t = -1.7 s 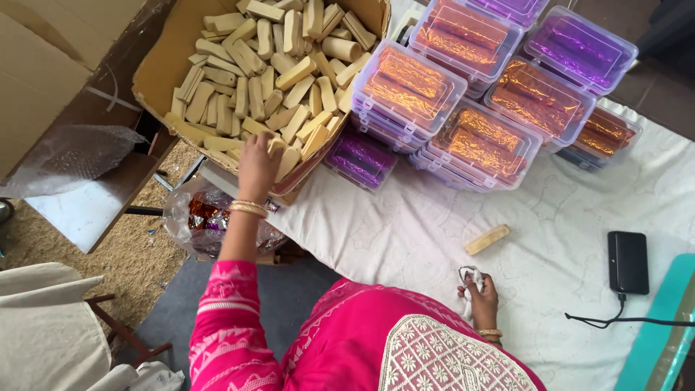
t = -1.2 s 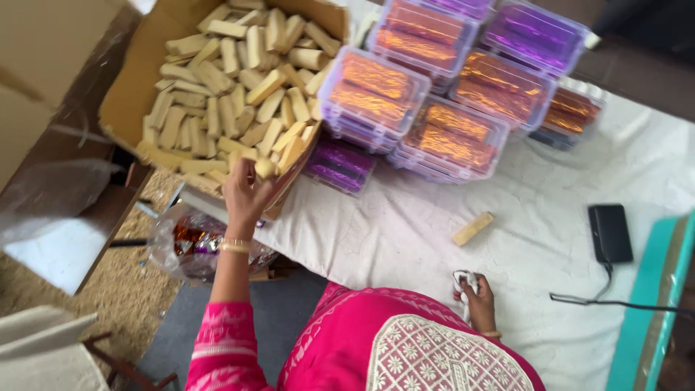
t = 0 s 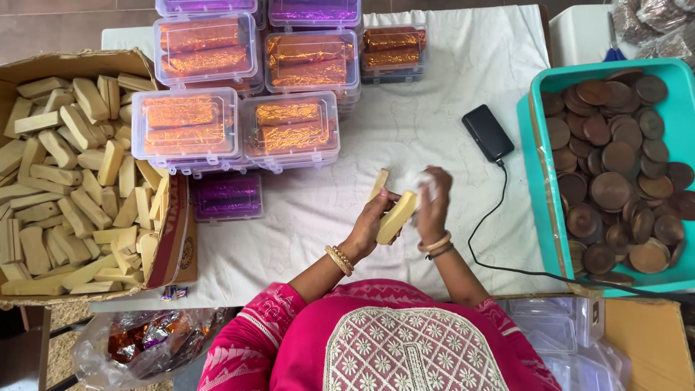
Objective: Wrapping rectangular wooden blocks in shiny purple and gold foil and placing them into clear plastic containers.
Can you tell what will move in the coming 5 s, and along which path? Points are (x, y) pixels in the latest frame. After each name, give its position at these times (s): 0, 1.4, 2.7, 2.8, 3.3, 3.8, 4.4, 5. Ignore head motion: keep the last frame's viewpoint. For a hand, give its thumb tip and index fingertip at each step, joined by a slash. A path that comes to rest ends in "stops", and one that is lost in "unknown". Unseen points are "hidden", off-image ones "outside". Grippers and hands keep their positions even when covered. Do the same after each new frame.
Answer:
pale wooden block: (396, 217) (378, 180) (380, 184) (378, 183) (396, 170) (377, 163) stops
pale wooden block: (379, 185) (379, 185) (386, 191) (385, 189) (404, 176) (385, 169) stops
small white cloth: (425, 187) (403, 246) (403, 185) (398, 196) (405, 231) (395, 229) (390, 230) (392, 222)
left hand: (383, 192)/(401, 203) (380, 197)/(372, 182) (380, 208)/(369, 188) (380, 206)/(368, 187) (396, 195)/(385, 174) (377, 206)/(360, 180) (297, 275)/(289, 252) (299, 272)/(290, 250)
right hand: (412, 193)/(413, 176) (400, 243)/(398, 246) (403, 181)/(406, 173) (397, 193)/(401, 186) (407, 233)/(405, 224) (402, 233)/(400, 225) (393, 230)/(389, 221) (390, 222)/(391, 214)

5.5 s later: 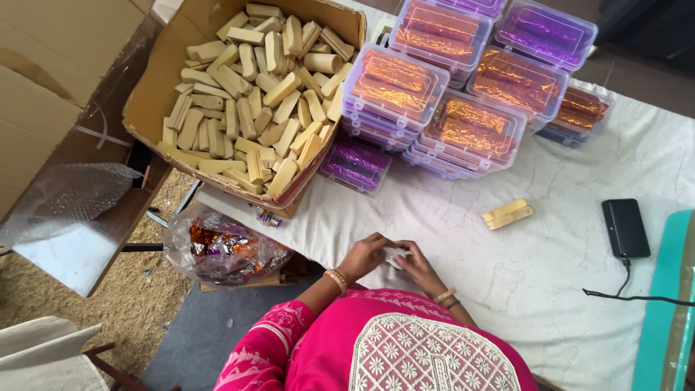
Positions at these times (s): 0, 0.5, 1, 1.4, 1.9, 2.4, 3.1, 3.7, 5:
small white cloth: (395, 257) (334, 188) (326, 196) stops
orange-gold foil sheet with silver back: hidden hidden hidden hidden hidden hidden (221, 238) (215, 233) (201, 227)
left hand: (383, 255)/(395, 242) (332, 205)/(333, 189) (201, 211)/(203, 208) (247, 246)/(240, 248) (220, 252)/(209, 243) (212, 238)/(203, 242) (223, 239)/(218, 242) (226, 242)/(227, 238) (171, 230)/(166, 224)
right hand: (399, 256)/(397, 245) (454, 267)/(454, 265) (456, 264)/(455, 262) (452, 264)/(451, 262) (456, 267)/(455, 264) (459, 269)/(460, 268) (456, 264)/(458, 265) (453, 262)/(455, 263) (453, 259)/(455, 259)

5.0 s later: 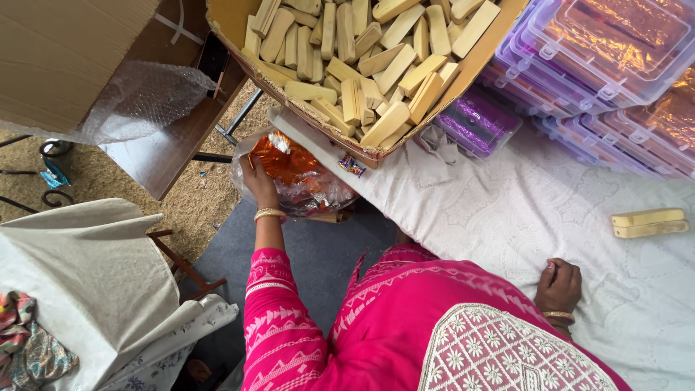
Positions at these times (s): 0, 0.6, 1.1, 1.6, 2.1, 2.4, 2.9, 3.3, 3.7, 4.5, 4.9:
pale wooden block: (647, 217) (647, 217) (647, 217) (647, 217) (647, 217) (647, 217) (647, 217) (647, 217) (647, 232) (655, 262) (588, 246)
pale wooden block: (650, 229) (650, 229) (650, 229) (650, 229) (650, 229) (650, 229) (650, 229) (650, 229) (651, 243) (658, 273) (602, 250)
orange-gold foil sheet with silver back: (282, 160) (275, 142) (290, 155) (372, 200) (502, 228) (533, 238) (517, 243) (518, 234) (529, 241) (518, 231) (517, 237)
left hand: (255, 156)/(250, 149) (273, 158)/(268, 158) (293, 174)/(295, 162) (359, 222)/(374, 210) (519, 255)/(516, 249) (538, 262)/(542, 254) (510, 259)/(538, 239) (511, 252)/(533, 233) (514, 258)/(514, 253) (499, 252)/(559, 225) (514, 233)/(538, 204)
right hand: (552, 263)/(552, 264) (551, 262)/(552, 262) (549, 264)/(550, 262) (533, 267)/(535, 263) (518, 285)/(523, 269) (533, 274)/(545, 258) (555, 265)/(547, 260) (551, 267)/(539, 269) (602, 223)/(631, 226) (598, 256)/(625, 252) (534, 244)/(566, 228)

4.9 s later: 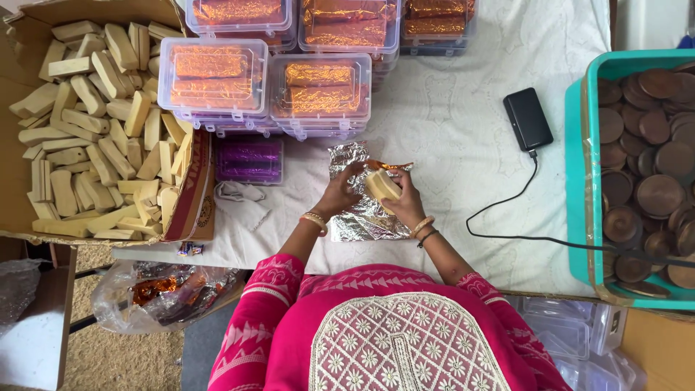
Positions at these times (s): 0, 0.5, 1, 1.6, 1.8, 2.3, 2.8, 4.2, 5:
orange-gold foil sheet with silver back: (367, 199) (371, 203) (377, 204) stops
left hand: (363, 198)/(363, 163) (366, 208)/(375, 177) (365, 205)/(364, 172) (366, 205)/(365, 178) (367, 205)/(368, 180) (369, 199)/(367, 170) (365, 197)/(363, 179) (377, 194)/(376, 169) (373, 196)/(381, 171)
right hand: (380, 197)/(391, 168) (384, 219)/(391, 183) (403, 215)/(412, 189) (403, 161)/(403, 162) (400, 166)/(400, 162) (399, 176)/(403, 172) (388, 201)/(389, 184) (397, 201)/(393, 193) (413, 180)/(413, 176)

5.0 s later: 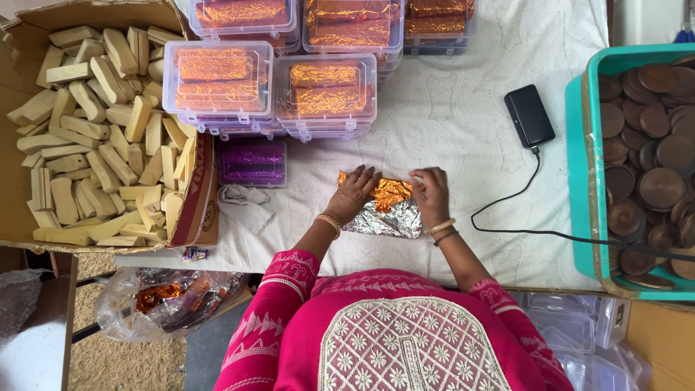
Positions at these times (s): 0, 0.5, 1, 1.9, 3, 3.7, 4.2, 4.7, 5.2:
orange-gold foil sheet with silver back: (381, 203) (377, 200) (376, 200) (380, 196) (379, 185) (381, 193) (379, 194) (368, 194) (369, 184)
left hand: (373, 197)/(380, 171) (382, 204)/(378, 170) (367, 196)/(374, 183) (371, 212)/(384, 190) (368, 205)/(375, 189) (363, 202)/(370, 194) (368, 199)/(370, 189) (336, 182)/(331, 178) (357, 201)/(353, 191)
right hand: (412, 178)/(412, 175) (386, 199)/(382, 178) (389, 201)/(389, 182) (399, 218)/(400, 200) (391, 187)/(390, 179) (392, 219)/(389, 210) (394, 196)/(387, 181) (397, 192)/(385, 173) (390, 171)/(387, 163)

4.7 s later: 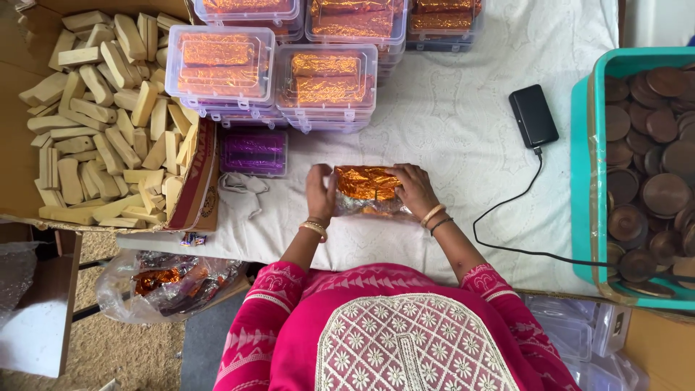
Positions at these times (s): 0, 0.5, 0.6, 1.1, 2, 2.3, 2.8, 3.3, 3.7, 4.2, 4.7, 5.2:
left hand: (339, 175)/(334, 171) (358, 195)/(355, 185) (363, 195)/(360, 187) (365, 176)/(371, 155) (371, 179)/(368, 163) (371, 179)/(372, 161) (369, 186)/(375, 164) (370, 184)/(372, 163) (364, 183)/(357, 166) (369, 179)/(371, 175) (371, 200)/(373, 188) (363, 182)/(372, 172)
right hand: (399, 188)/(388, 169) (393, 167)/(391, 159) (394, 166)/(394, 160) (396, 167)/(399, 152) (397, 182)/(399, 163) (396, 178)/(397, 164) (391, 149)/(403, 123) (381, 168)/(388, 165) (389, 192)/(378, 183) (392, 192)/(382, 181) (389, 193)/(382, 185) (387, 198)/(383, 187)

